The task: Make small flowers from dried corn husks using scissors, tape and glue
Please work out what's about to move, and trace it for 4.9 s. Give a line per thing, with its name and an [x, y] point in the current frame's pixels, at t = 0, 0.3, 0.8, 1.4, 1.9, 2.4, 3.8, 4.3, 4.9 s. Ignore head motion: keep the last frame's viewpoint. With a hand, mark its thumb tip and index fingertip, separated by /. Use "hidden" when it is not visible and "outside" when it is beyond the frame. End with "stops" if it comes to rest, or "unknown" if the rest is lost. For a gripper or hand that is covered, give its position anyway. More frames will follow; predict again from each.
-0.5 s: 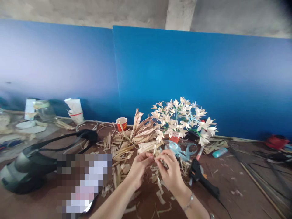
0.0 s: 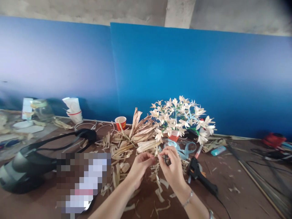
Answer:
right hand: [162, 155]/[161, 157] [162, 156]/[162, 158] [162, 156]/[161, 158] [162, 157]/[161, 159] [162, 158]/[160, 159] [161, 158]/[160, 160] [160, 156]/[161, 161] [160, 159]/[160, 163] [157, 158]/[159, 162]

